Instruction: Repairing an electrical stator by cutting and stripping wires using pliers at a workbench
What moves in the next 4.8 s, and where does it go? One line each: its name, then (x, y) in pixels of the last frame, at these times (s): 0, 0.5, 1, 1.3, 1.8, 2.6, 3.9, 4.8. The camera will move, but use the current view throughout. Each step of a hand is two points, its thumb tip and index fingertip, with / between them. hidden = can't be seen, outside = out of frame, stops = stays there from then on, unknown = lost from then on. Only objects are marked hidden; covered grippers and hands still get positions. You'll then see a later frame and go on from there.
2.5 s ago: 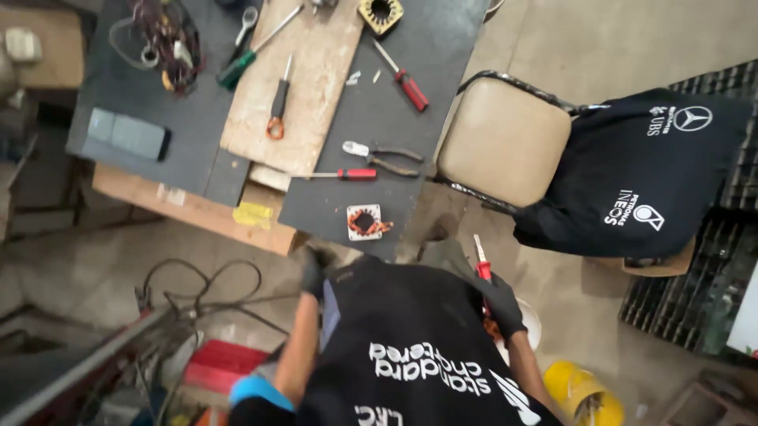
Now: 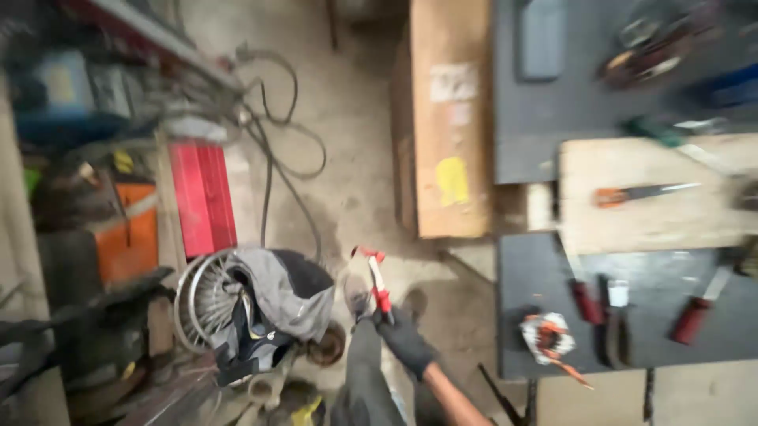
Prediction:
red-handled pliers: (380, 292) (530, 391) outside outside outside outside outside outside
square silver stator with copper windings: (547, 337) (547, 337) (547, 337) (547, 337) (547, 337) (547, 337) (718, 401) (683, 390)
crumpled copper wire bundle: (368, 254) (522, 303) (569, 195) (584, 188) (598, 165) (602, 155) stops
small copper wire loop: (609, 198) (609, 198) (609, 198) (609, 198) (606, 180) (614, 179) stops
right hand: (379, 323)/(382, 327) outside/(528, 425) outside/(578, 425) outside outside outside outside outside

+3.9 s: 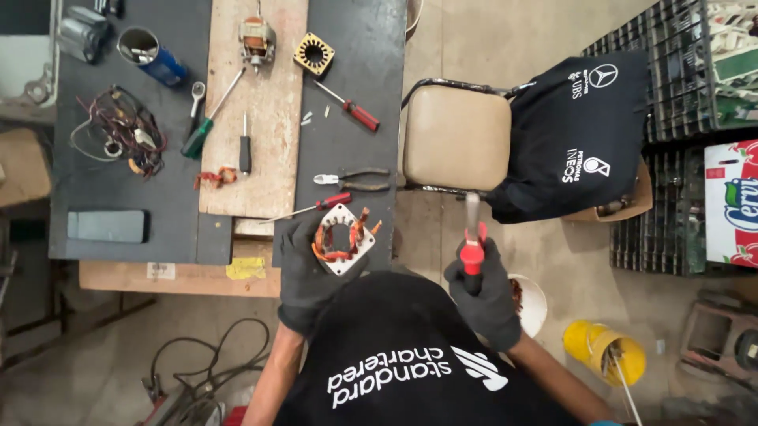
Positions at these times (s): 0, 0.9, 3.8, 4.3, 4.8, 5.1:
red-handled pliers: (473, 250) (420, 252) (500, 238) (447, 261) (419, 252) (474, 283)
square silver stator with copper windings: (341, 239) (346, 239) (365, 221) (350, 225) (323, 221) (339, 238)
left hand: (365, 238)/(318, 217) (372, 268)/(330, 212) (340, 239)/(338, 216) (333, 227)/(315, 219) (317, 229)/(294, 222) (341, 250)/(306, 225)
right hand: (449, 282)/(463, 244) (422, 291)/(423, 280) (470, 261)/(474, 248) (462, 249)/(448, 253) (431, 268)/(433, 260) (436, 262)/(448, 251)

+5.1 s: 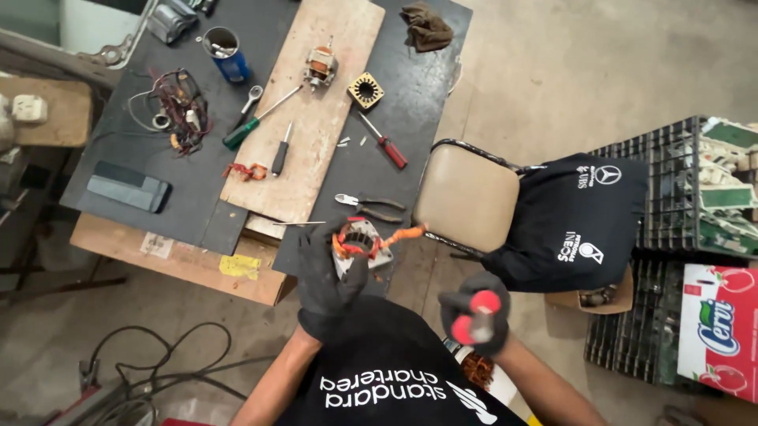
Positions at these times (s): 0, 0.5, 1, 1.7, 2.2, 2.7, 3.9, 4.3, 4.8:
red-handled pliers: (476, 318) (463, 244) (429, 259) (445, 269) (438, 292) (431, 302) (446, 308) (451, 315) (440, 309)
square silver stator with copper windings: (359, 246) (361, 262) (345, 265) (332, 269) (328, 270) (322, 276) (318, 278) (323, 272) (317, 276)
left hand: (369, 252)/(343, 221) (344, 258)/(359, 229) (327, 227)/(341, 229) (302, 232)/(333, 229) (307, 233)/(335, 232) (284, 252)/(337, 244) (273, 253)/(325, 239) (294, 249)/(342, 224) (283, 254)/(329, 232)
right hand: (444, 290)/(459, 282) (438, 274)/(449, 254) (421, 291)/(422, 274) (414, 303)/(435, 275) (410, 320)/(438, 289) (409, 324)/(438, 303) (414, 341)/(440, 298) (413, 362)/(440, 305) (407, 332)/(432, 302)

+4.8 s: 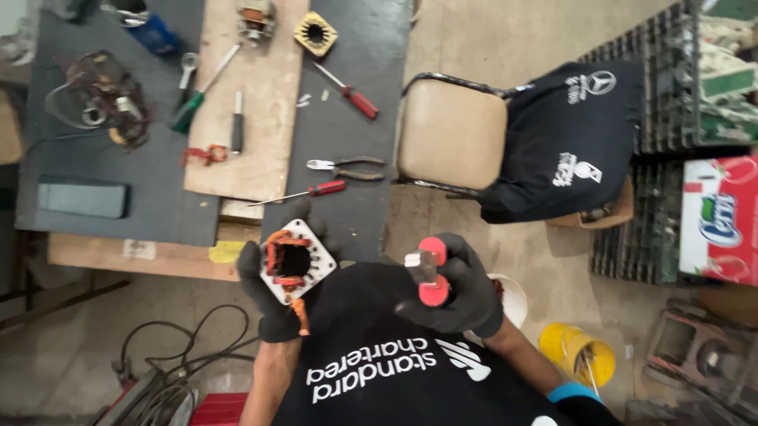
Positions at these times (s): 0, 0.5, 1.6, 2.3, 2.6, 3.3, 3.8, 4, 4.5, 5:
red-handled pliers: (430, 271) (353, 223) (325, 123) (331, 127) stops
grey-handled wire cutters: (343, 168) (343, 168) (343, 168) (334, 167) (342, 166) (393, 217) (469, 245) (467, 262) (413, 261) (382, 237)
square silver stator with copper windings: (295, 260) (273, 267) (249, 262) (299, 239) (298, 228) (289, 227) (285, 225) (289, 231) stops
left hand: (252, 246)/(299, 211) (205, 233)/(254, 224) (242, 247)/(242, 244) (298, 220)/(286, 215) (303, 216)/(291, 213) (307, 226)/(273, 211) (294, 219)/(256, 213) (311, 234)/(273, 220) (407, 283)/(419, 274) (322, 245)/(315, 238)
right hand: (398, 302)/(418, 269) (346, 243)/(351, 236) (327, 137)/(331, 128) (356, 187)/(339, 151) (340, 191)/(342, 170) (401, 265)/(399, 248) (484, 321)/(457, 290) (478, 311)/(462, 289) (420, 291)/(432, 284) (377, 273)/(384, 258)

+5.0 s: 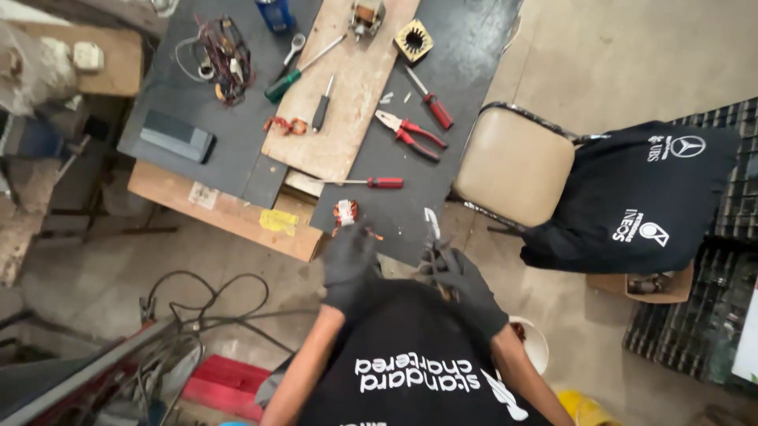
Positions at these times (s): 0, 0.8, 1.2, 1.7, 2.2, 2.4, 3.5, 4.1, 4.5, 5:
grey-handled wire cutters: (436, 243) (394, 233) (385, 238) (381, 236) (369, 227) (378, 234) (389, 238) (399, 246) (400, 245) (409, 243)
square silver stator with copper windings: (346, 214) (368, 217) (374, 221) (370, 220) (370, 220) (370, 218) (361, 223) stops
left hand: (376, 236)/(371, 228) (374, 225)/(359, 190) (381, 235)/(368, 199) (381, 236)/(364, 198) (384, 238)/(363, 199) (386, 236)/(363, 197) (343, 193)/(342, 187) (330, 205)/(328, 202) (337, 211)/(329, 208) (336, 216)/(322, 188)
right hand: (426, 273)/(436, 261) (393, 261)/(404, 235) (388, 259)/(390, 224) (384, 257)/(388, 225) (372, 248)/(374, 217) (380, 256)/(385, 219) (382, 256)/(392, 226) (393, 263)/(407, 240) (394, 262)/(407, 237) (399, 257)/(415, 243)

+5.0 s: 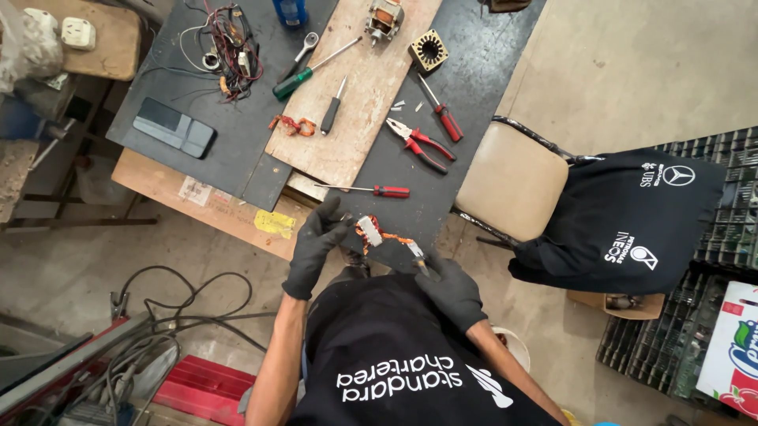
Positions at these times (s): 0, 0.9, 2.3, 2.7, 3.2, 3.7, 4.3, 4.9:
grey-handled wire cutters: (422, 260) (427, 248) (419, 223) stops
left hand: (349, 228)/(335, 198) (354, 208)/(352, 197) (404, 258)/(407, 213) (299, 183)/(341, 163) (271, 233)/(289, 226) (276, 229)/(290, 220) (309, 298)/(319, 290) (365, 303)/(369, 296)
right hand: (412, 274)/(425, 260) (414, 257)/(430, 236) (420, 241)/(406, 246) (436, 212)/(424, 203) (446, 245)/(445, 242) (435, 255)/(435, 254) (477, 305)/(475, 298) (537, 393)/(532, 390)

